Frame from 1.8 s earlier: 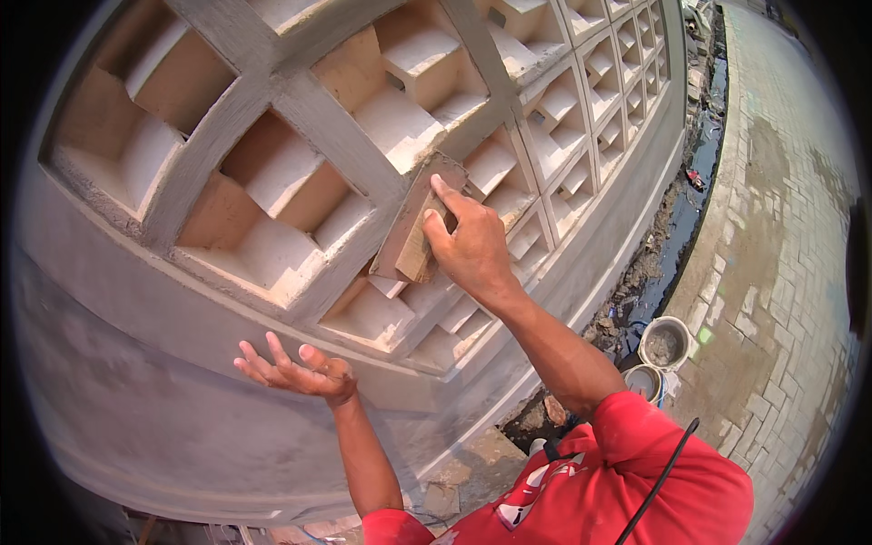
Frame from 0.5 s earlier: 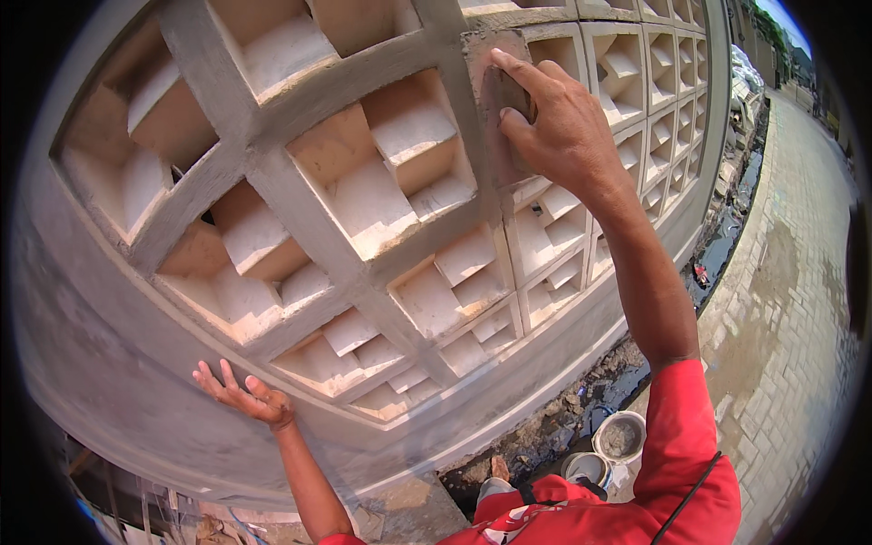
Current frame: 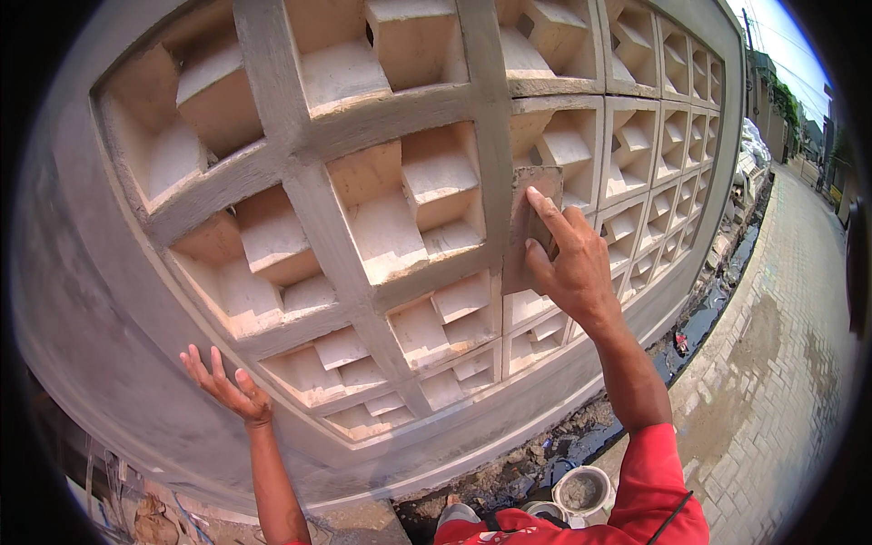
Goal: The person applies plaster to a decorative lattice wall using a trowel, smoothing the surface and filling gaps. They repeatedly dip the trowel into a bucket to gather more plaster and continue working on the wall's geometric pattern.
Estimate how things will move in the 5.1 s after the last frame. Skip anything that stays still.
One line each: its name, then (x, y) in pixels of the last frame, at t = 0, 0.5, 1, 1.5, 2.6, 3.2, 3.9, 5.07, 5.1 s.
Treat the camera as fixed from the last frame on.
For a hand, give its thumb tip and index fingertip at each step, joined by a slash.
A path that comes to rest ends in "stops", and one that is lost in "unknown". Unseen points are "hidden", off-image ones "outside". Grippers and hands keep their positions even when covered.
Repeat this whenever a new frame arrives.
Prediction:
rectangular plastering trowel with wooden handle: (533, 229) (529, 253) (529, 253) (532, 255) (527, 193) (535, 181) (533, 115) (539, 216) (538, 197)
right hand: (538, 248)/(534, 192) (535, 271)/(528, 218) (537, 264)/(526, 214) (541, 263)/(525, 219) (539, 204)/(522, 152) (547, 187)/(527, 133) (548, 119)/(528, 63) (551, 222)/(535, 162) (553, 208)/(537, 145)

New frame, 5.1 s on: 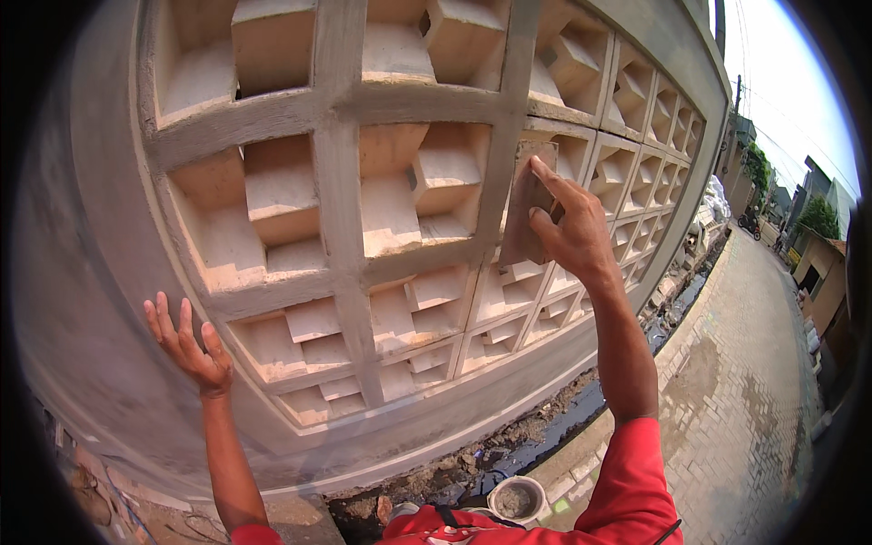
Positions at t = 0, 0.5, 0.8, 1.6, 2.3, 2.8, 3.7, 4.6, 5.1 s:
rectangular plastering trowel with wooden handle: (529, 203) (514, 277) (520, 239) (500, 234) (530, 205) (526, 221) (528, 272) (489, 236) (493, 243)
right hand: (540, 215)/(536, 159) (521, 286)/(513, 236) (545, 247)/(529, 197) (522, 238)/(511, 186) (549, 202)/(529, 170) (539, 213)/(512, 181) (551, 269)/(524, 236) (484, 256)/(509, 217) (491, 264)/(508, 221)

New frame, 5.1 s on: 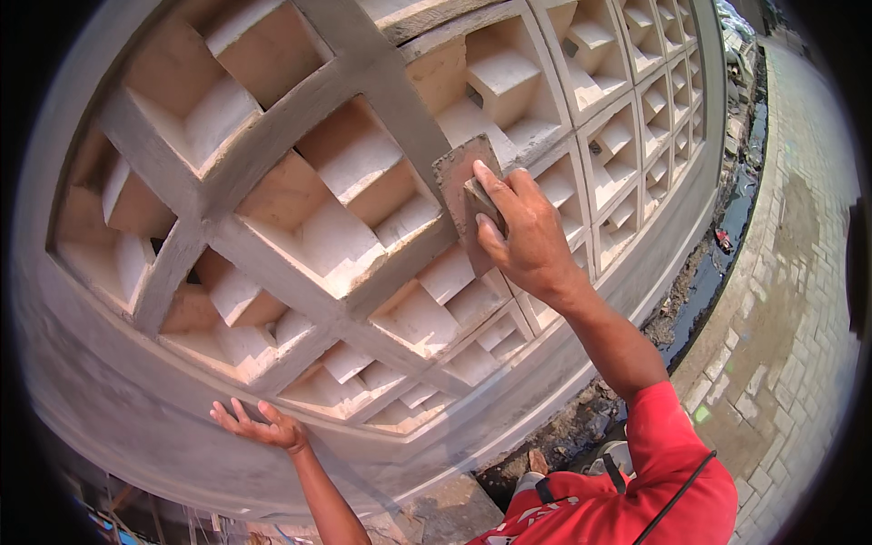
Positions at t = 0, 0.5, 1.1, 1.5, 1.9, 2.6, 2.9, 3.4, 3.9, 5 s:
rectangular plastering trowel with wooden handle: (476, 202) (539, 215) (521, 194) (524, 140) (478, 206) (448, 145) (505, 251) (486, 203) (459, 143) (531, 151)
right hand: (488, 225)/(478, 168) (545, 206)/(520, 155) (519, 173)/(483, 155) (533, 111)/(497, 85) (489, 218)/(478, 162) (461, 157)/(436, 104) (514, 258)/(489, 215) (497, 218)/(467, 169) (473, 148)/(436, 97) (540, 132)/(504, 101)

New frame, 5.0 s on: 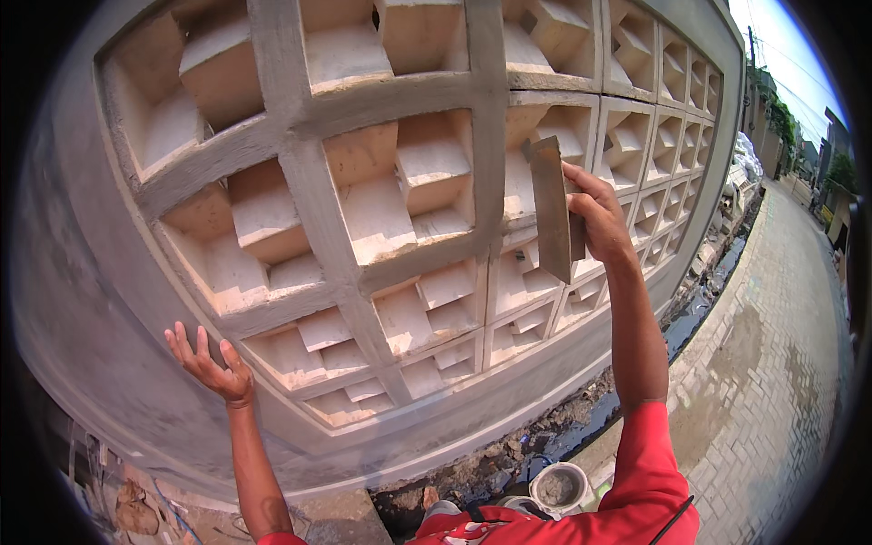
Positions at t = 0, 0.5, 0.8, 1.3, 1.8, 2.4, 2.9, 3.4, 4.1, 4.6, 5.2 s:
rectangular plastering trowel with wooden handle: (555, 210) (541, 184) (536, 195) (547, 244) (533, 209) (534, 210) (474, 244) (504, 267) (511, 258) (505, 303) (435, 312)
right hand: (569, 198)/(549, 164) (557, 173)/(527, 139) (546, 181)/(519, 151) (565, 233)/(536, 209) (541, 183)/(514, 161) (544, 204)/(535, 163) (482, 254)/(484, 205) (517, 271)/(504, 227) (516, 262)/(514, 216) (510, 298)/(517, 260) (445, 308)/(466, 272)

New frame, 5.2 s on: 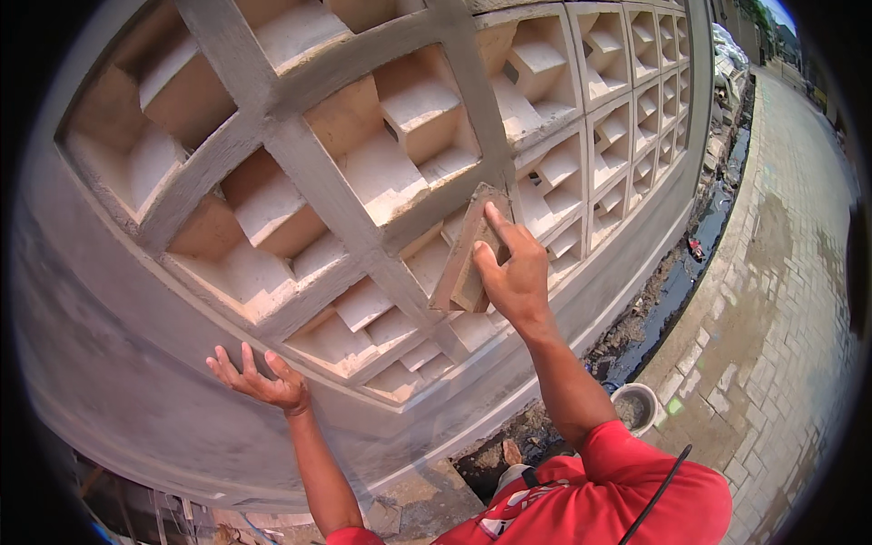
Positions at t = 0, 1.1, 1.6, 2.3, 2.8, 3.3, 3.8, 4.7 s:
rectangular plastering trowel with wooden handle: (471, 252) (470, 262) (445, 287) (471, 241) (489, 223) (480, 219) (497, 252) (559, 254)
left hand: (264, 354)/(243, 343) (281, 347)/(260, 333) stops
right hand: (481, 245)/(491, 204) (489, 235)/(467, 235) (460, 266)/(442, 240) (472, 249)/(479, 209) (492, 217)/(505, 181) (490, 206)/(504, 174) (504, 242)/(502, 199) (562, 239)/(562, 204)

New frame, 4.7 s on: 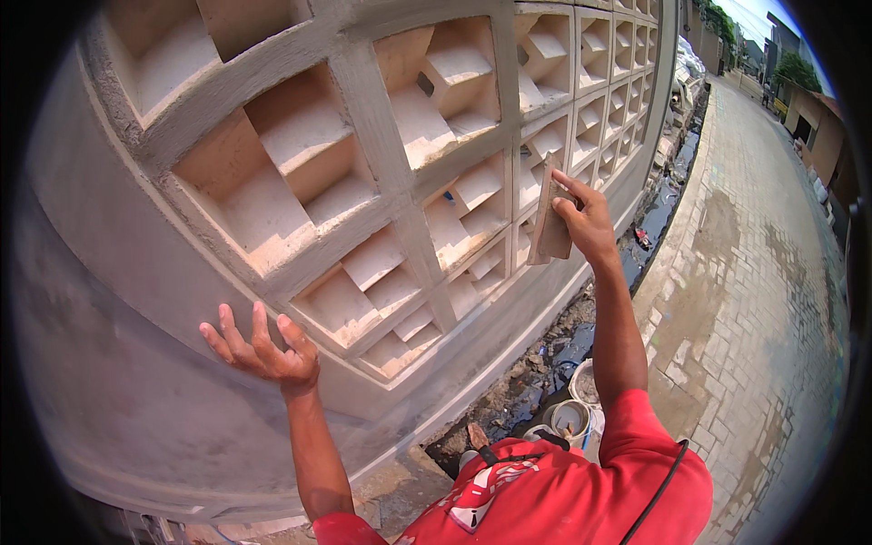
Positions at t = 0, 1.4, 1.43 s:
rectangular plastering trowel with wooden handle: (552, 215) (405, 267) (410, 271)
left hand: (277, 317)/(256, 303) (264, 320)/(236, 305) (265, 321)/(236, 306)
right hand: (556, 201)/(553, 172) (405, 271)/(402, 225) (415, 269)/(413, 223)

